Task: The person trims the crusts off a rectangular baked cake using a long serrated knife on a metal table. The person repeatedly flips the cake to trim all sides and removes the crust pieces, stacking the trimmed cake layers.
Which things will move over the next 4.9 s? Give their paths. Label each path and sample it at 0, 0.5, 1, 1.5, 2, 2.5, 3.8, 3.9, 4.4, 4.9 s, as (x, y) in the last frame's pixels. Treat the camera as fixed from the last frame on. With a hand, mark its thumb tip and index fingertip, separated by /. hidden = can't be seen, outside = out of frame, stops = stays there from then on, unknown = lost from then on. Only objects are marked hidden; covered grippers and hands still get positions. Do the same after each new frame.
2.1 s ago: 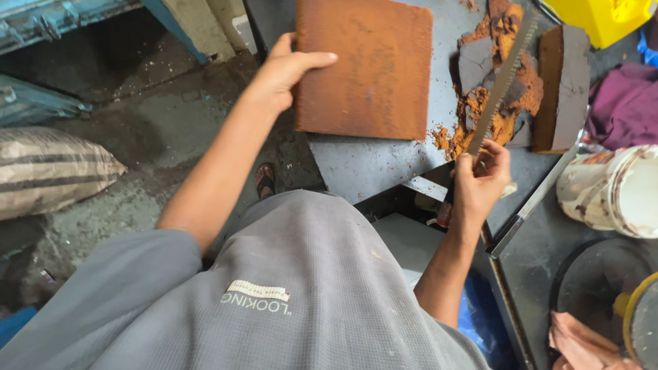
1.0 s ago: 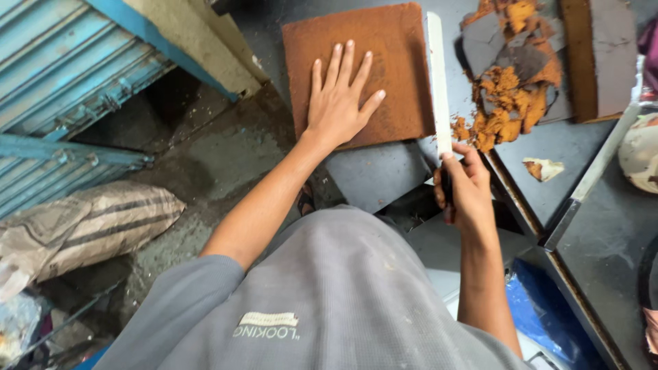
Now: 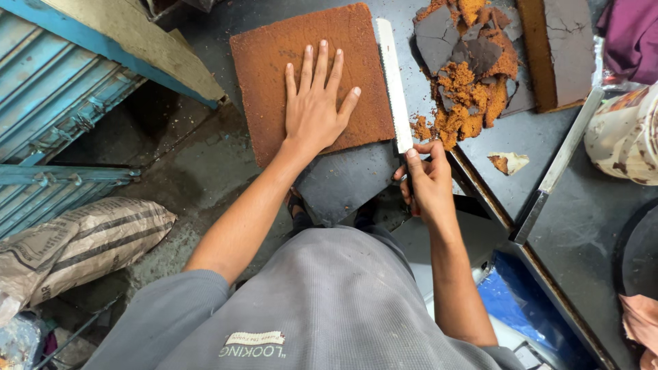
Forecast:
long serrated knife: (398, 108) (395, 105) (385, 97) (395, 99) (394, 104) (388, 121) (372, 141) (366, 130) (365, 122) (396, 109)
right hand: (410, 150)/(411, 153) (407, 144)/(410, 147) (399, 140)/(401, 141) (406, 137)/(409, 138) (403, 145)/(406, 147) (397, 156)/(400, 155) (378, 165)/(384, 166) (376, 158)/(382, 159) (376, 154)/(381, 153) (413, 147)/(416, 147)

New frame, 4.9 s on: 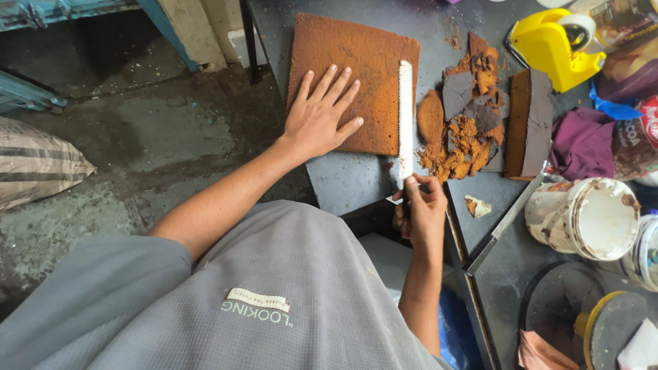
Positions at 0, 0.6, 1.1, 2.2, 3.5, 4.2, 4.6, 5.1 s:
square brown cake slab: (353, 85) (353, 85) (353, 85) (353, 85) (353, 85) (353, 85) (353, 85) (367, 93)
long serrated knife: (406, 142) (406, 141) (394, 133) (377, 156) (361, 157) (377, 130) (452, 130) (413, 126)
left hand: (360, 121)/(356, 81) (361, 121)/(357, 82) (361, 119)/(358, 79) (360, 120)/(355, 81) (328, 99)/(305, 57) (311, 97)/(295, 70) (312, 91)/(291, 60) (357, 37)/(338, 9)
right hand: (413, 176)/(411, 177) (407, 179)/(406, 181) (395, 173)/(396, 175) (380, 178)/(381, 179) (366, 180)/(367, 180) (390, 173)/(394, 170) (444, 168)/(447, 168) (386, 172)/(394, 164)

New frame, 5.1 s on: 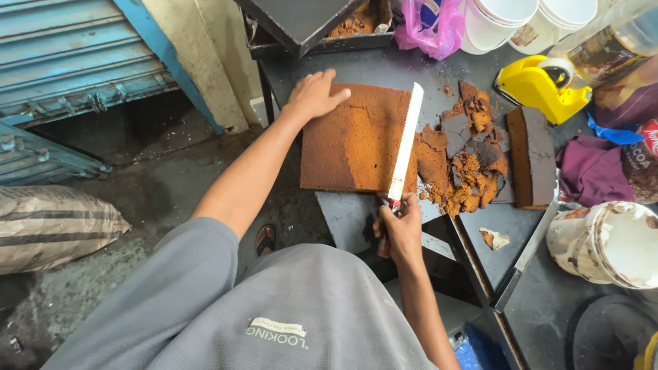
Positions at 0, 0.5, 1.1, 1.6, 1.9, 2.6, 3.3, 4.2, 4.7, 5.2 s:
square brown cake slab: (360, 138) (335, 138) (335, 138) (335, 138) (335, 138) (339, 135) (345, 130) stops
long serrated knife: (402, 164) (411, 142) (407, 174) (387, 178) (384, 204) (366, 205) (386, 212) (374, 208) (366, 199) (361, 199)
left hand: (347, 93)/(329, 72) (281, 195)/(259, 161) (318, 167)/(295, 123) (354, 165)/(352, 137) (352, 163)/(350, 135) (350, 161)/(348, 130) (316, 154)/(292, 120) (339, 212)/(320, 152) (328, 169)/(288, 110) (313, 145)/(293, 121)
right hand: (381, 207)/(388, 200) (403, 193)/(408, 177) (416, 204)/(412, 213) (395, 208)/(396, 217) (391, 233)/(389, 242) (370, 229)/(368, 236) (386, 241)/(384, 250) (377, 238)/(375, 245) (370, 225)/(368, 235) (363, 225)/(362, 235)

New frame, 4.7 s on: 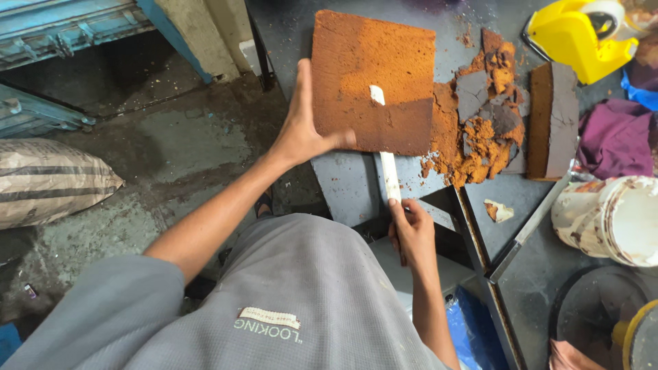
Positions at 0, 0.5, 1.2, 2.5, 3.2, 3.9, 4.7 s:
long serrated knife: (389, 170) (383, 170) (431, 136) (365, 150) (357, 154) (342, 153) (424, 130)
curled brown crust piece: (396, 126) (396, 126) (449, 122) (433, 113) stops
long thin crust strip: hidden hidden hidden hidden hidden (338, 103) (448, 98)
left hand: (350, 137)/(306, 65) (333, 107)/(311, 79) (335, 106)/(313, 78) (335, 98)/(312, 67) (342, 96)/(318, 65) (336, 95)/(315, 65) (310, 87)/(299, 63)
right hand: (391, 198)/(389, 208) (384, 198)/(382, 207) (423, 181)/(416, 190) (367, 187)/(369, 196) (356, 173)/(358, 182) (343, 185)/(344, 194) (410, 171)/(405, 182)

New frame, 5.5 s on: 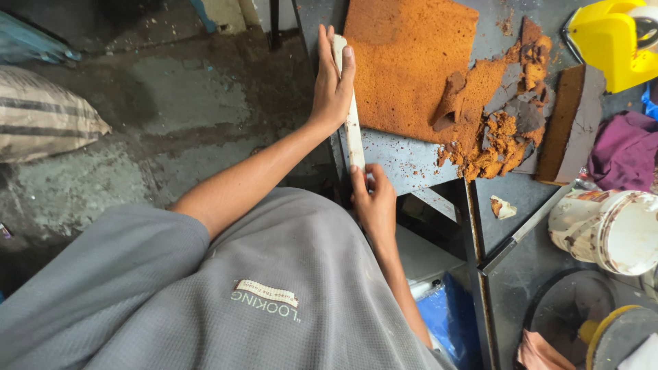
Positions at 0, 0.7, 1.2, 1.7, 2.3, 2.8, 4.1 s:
square brown cake slab: (408, 68) (408, 68) (419, 67) (420, 71) (352, 49) (412, 60) (412, 60)
long serrated knife: (353, 128) (369, 160) (463, 142) (475, 147) (469, 53) (472, 120) (415, 114)
left hand: (347, 56)/(320, 28) (329, 41)/(313, 24) (379, 40)/(353, 25) (399, 35)/(369, 24) (323, 43)/(309, 43) (335, 123)/(339, 124) (380, 136)/(340, 48)
right hand: (353, 167)/(357, 175) (379, 203)/(373, 209) (462, 182)/(468, 194) (456, 184)/(448, 193) (456, 102)/(447, 107) (446, 161)/(454, 159) (414, 160)/(422, 144)

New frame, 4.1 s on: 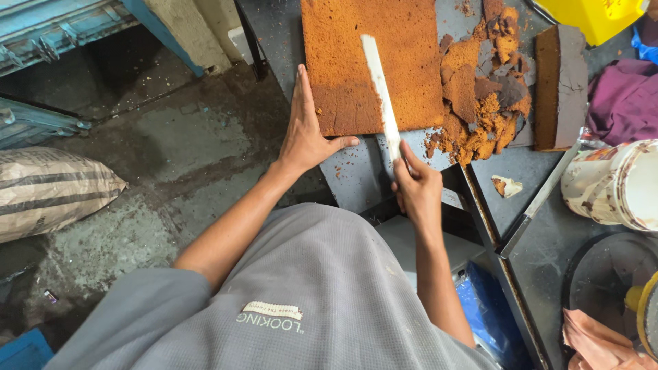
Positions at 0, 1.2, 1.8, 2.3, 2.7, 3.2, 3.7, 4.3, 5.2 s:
long serrated knife: (389, 118) (370, 136) (367, 152) (359, 157) (357, 178) (402, 125) (451, 127) (444, 118) (354, 114)
rounded brown crust piece: (347, 108) (347, 108) (347, 108) (347, 108) (347, 108) (442, 74) (455, 68) (467, 65) (467, 65)
left hand: (359, 146)/(300, 72) (361, 141)/(303, 81) (353, 140)/(306, 82) (352, 137)/(306, 83) (359, 145)/(302, 85) (357, 144)/(306, 86) (356, 149)/(310, 88) (347, 112)/(313, 67) (316, 77)/(300, 53)
right hand: (396, 163)/(402, 145) (385, 170)/(387, 151) (381, 187)/(383, 166) (375, 193)/(376, 172) (379, 216)/(381, 194) (413, 176)/(417, 154) (451, 163)/(461, 143) (442, 161)/(451, 139) (358, 159)/(364, 134)

